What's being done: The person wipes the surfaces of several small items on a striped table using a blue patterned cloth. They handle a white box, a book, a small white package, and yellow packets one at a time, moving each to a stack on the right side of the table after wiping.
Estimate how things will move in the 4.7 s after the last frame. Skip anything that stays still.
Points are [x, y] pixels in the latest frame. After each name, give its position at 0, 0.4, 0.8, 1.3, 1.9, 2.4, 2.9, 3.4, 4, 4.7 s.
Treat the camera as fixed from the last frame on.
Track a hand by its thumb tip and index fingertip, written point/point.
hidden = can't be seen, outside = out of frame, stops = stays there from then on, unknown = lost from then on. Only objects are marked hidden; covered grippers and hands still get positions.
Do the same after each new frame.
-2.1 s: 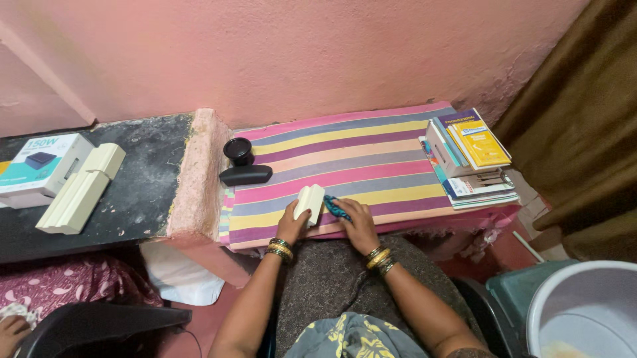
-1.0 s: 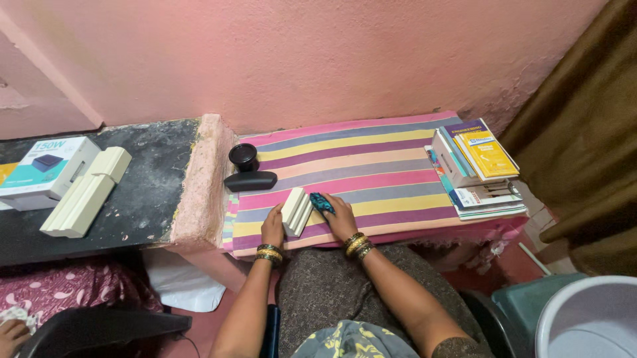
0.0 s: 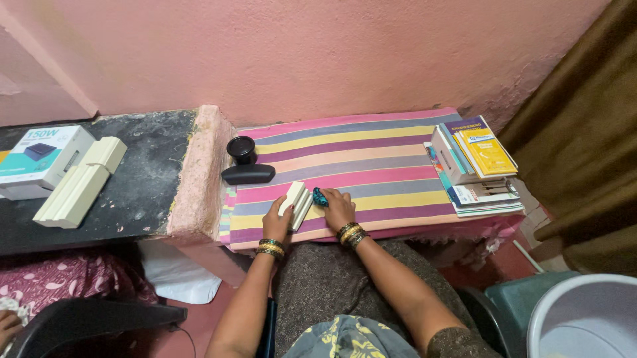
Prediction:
small cream ridged block: [296, 204] [300, 197] [304, 202] [311, 208] [307, 211] [318, 207] [316, 211] [321, 212] [306, 210] [307, 214]
blue patterned cloth: [320, 197] [301, 227] [333, 228] [337, 203] [337, 218] [356, 210] [333, 204] [285, 249] [338, 206] [320, 217]
left hand: [291, 207]/[285, 196] [297, 205]/[290, 194] [302, 217]/[292, 201] [304, 220]/[302, 202] [299, 219]/[295, 202] [318, 215]/[311, 195] [327, 224]/[311, 199] [316, 213]/[312, 200] [299, 226]/[302, 199] [309, 242]/[290, 193]
right hand: [327, 208]/[319, 191] [313, 236]/[298, 224] [339, 241]/[333, 220] [339, 209]/[333, 188] [344, 225]/[335, 209] [359, 217]/[359, 195] [342, 222]/[336, 197] [302, 258]/[282, 246] [346, 220]/[339, 196] [328, 223]/[317, 210]

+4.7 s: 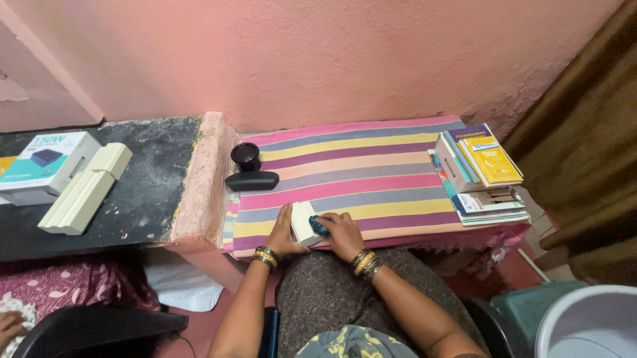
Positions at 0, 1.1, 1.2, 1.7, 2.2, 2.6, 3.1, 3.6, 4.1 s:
small cream ridged block: [306, 223] [336, 219] [340, 226] [384, 206] [512, 207] [499, 200] [489, 197] stops
blue patterned cloth: [318, 226] [349, 258] [349, 264] [368, 243] [477, 226] [471, 224] [468, 232] [533, 190] [520, 193]
yellow packets: [493, 161] [493, 161] [493, 161] [493, 161] [493, 161] [493, 161] [493, 161] [503, 154] [497, 153]
left hand: [307, 251]/[289, 201] [330, 247]/[314, 198] [331, 256]/[323, 203] [329, 249]/[320, 202] [321, 235]/[317, 206] [319, 235]/[317, 208] [320, 235]/[319, 212] [317, 238]/[314, 214] [320, 241]/[316, 217]
right hand: [327, 233]/[316, 219] [356, 235]/[343, 239] [352, 242]/[340, 246] [383, 228]/[371, 225] [505, 208]/[503, 208] [491, 198]/[483, 201] [463, 206]/[472, 217] [542, 167]/[547, 180] [519, 164]/[507, 174]

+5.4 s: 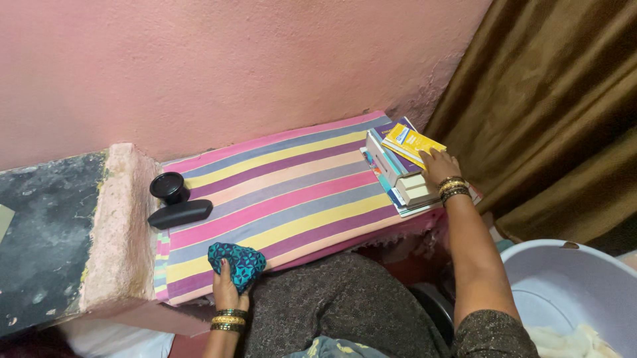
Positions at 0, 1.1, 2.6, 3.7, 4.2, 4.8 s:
blue patterned cloth: [237, 264] [239, 263] [235, 263] [301, 211] [297, 207] [301, 204]
left hand: [223, 259]/[225, 251] [224, 259]/[228, 253] [212, 264]/[212, 261] [239, 257]/[236, 252] [234, 253]/[234, 248] [197, 199]/[147, 207]
right hand: [424, 169]/[421, 149] [403, 164]/[416, 137] [238, 268]/[239, 249] [298, 225]/[297, 210] [298, 217]/[300, 205] [300, 215]/[301, 203]

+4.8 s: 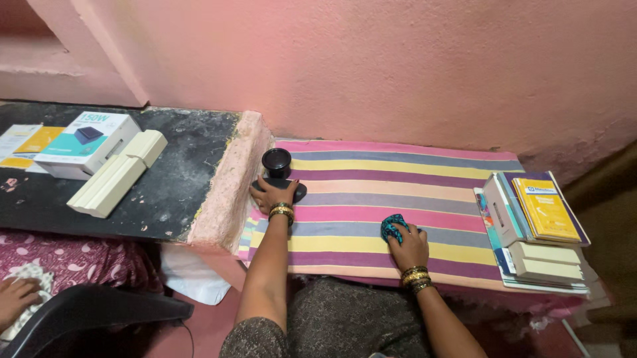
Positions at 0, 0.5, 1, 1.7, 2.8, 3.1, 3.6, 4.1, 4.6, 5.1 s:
blue patterned cloth: [393, 227] [392, 232] [397, 232] [343, 229] [370, 234] [311, 233] [353, 223] [311, 235] [352, 227] [331, 281]
black glasses case: [280, 189] [288, 205] [304, 213] [311, 229] [322, 231] [318, 227] [316, 230] [320, 229] [316, 228] [325, 218]
left hand: [298, 184]/[257, 176] [289, 228]/[272, 200] [307, 227]/[287, 216] [293, 232]/[312, 250] [327, 262]/[302, 234] [319, 261]/[300, 245] [319, 264]/[296, 241] [315, 257]/[299, 234] [314, 250]/[300, 234] [325, 246]/[320, 236]
right hand: [389, 237]/[394, 225] [389, 242]/[393, 231] [393, 244]/[396, 231] [340, 242]/[345, 219] [370, 234]/[383, 217] [312, 244]/[307, 233] [354, 229]/[356, 217] [315, 247]/[311, 232] [355, 219]/[360, 210] [326, 257]/[328, 265]

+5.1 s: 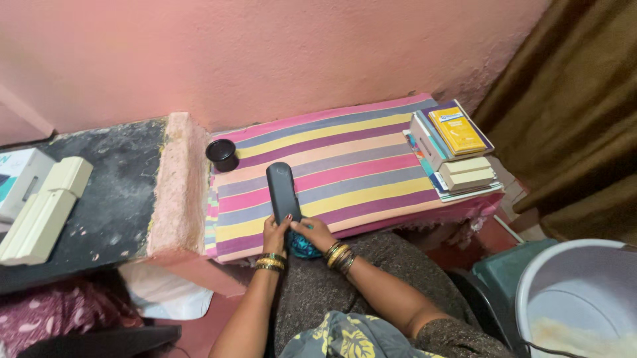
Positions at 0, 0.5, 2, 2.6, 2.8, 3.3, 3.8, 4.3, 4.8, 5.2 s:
blue patterned cloth: [305, 246] [344, 225] [411, 175] [333, 189] [333, 183] [333, 180] [307, 193] [308, 188] [285, 206] [344, 205]
black glasses case: [284, 193] [320, 180] [407, 151] stops
round black container: [222, 154] [222, 154] [222, 154] [222, 154] [217, 148] [238, 147] [299, 205] [298, 206] [285, 212] [298, 205]
left hand: [289, 216]/[283, 210] [285, 218]/[277, 214] [286, 220]/[278, 215] [248, 182]/[229, 179] [235, 159]/[197, 155] [255, 152]/[213, 146] [311, 221]/[290, 202] [314, 222]/[290, 200] [304, 218]/[284, 201] [310, 216]/[280, 194]
right hand: [293, 225]/[298, 232] [338, 203]/[340, 213] [407, 171]/[425, 168] [329, 201]/[332, 181] [329, 194]/[331, 176] [329, 190]/[332, 172] [307, 198]/[305, 189] [308, 195]/[307, 192] [289, 207]/[287, 201] [350, 191]/[346, 189]

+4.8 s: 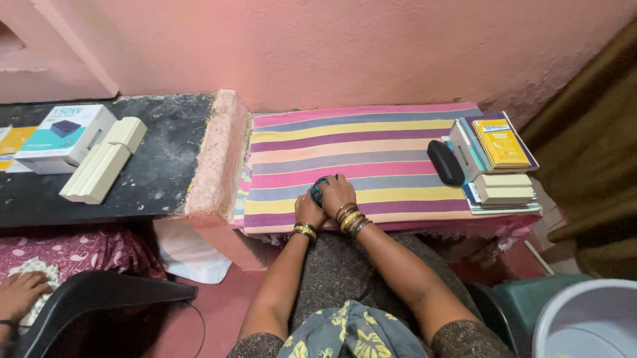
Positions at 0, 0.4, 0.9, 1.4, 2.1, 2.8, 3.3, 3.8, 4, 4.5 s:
blue patterned cloth: [318, 190] [376, 198] [358, 187] [361, 188] [356, 209] [372, 218] [442, 167] [518, 143] [530, 141] [517, 157]
round black container: [317, 196] [331, 191] [338, 184] [337, 185] [334, 175] [351, 192] [433, 143] [524, 121] stops
left hand: [334, 205]/[317, 186] [341, 204]/[315, 178] [330, 192]/[325, 174] [335, 186]/[328, 167] [347, 191]/[316, 164] [357, 211]/[340, 174] [355, 204]/[341, 173] [323, 192]/[317, 182] stops
right hand: [322, 192]/[321, 186] [384, 185]/[380, 182] [361, 171]/[346, 169] [364, 176]/[356, 171] [362, 191]/[353, 190] [365, 209]/[363, 183] [435, 158]/[452, 148] [518, 132]/[540, 122] [526, 137]/[539, 127] [505, 159]/[523, 151]

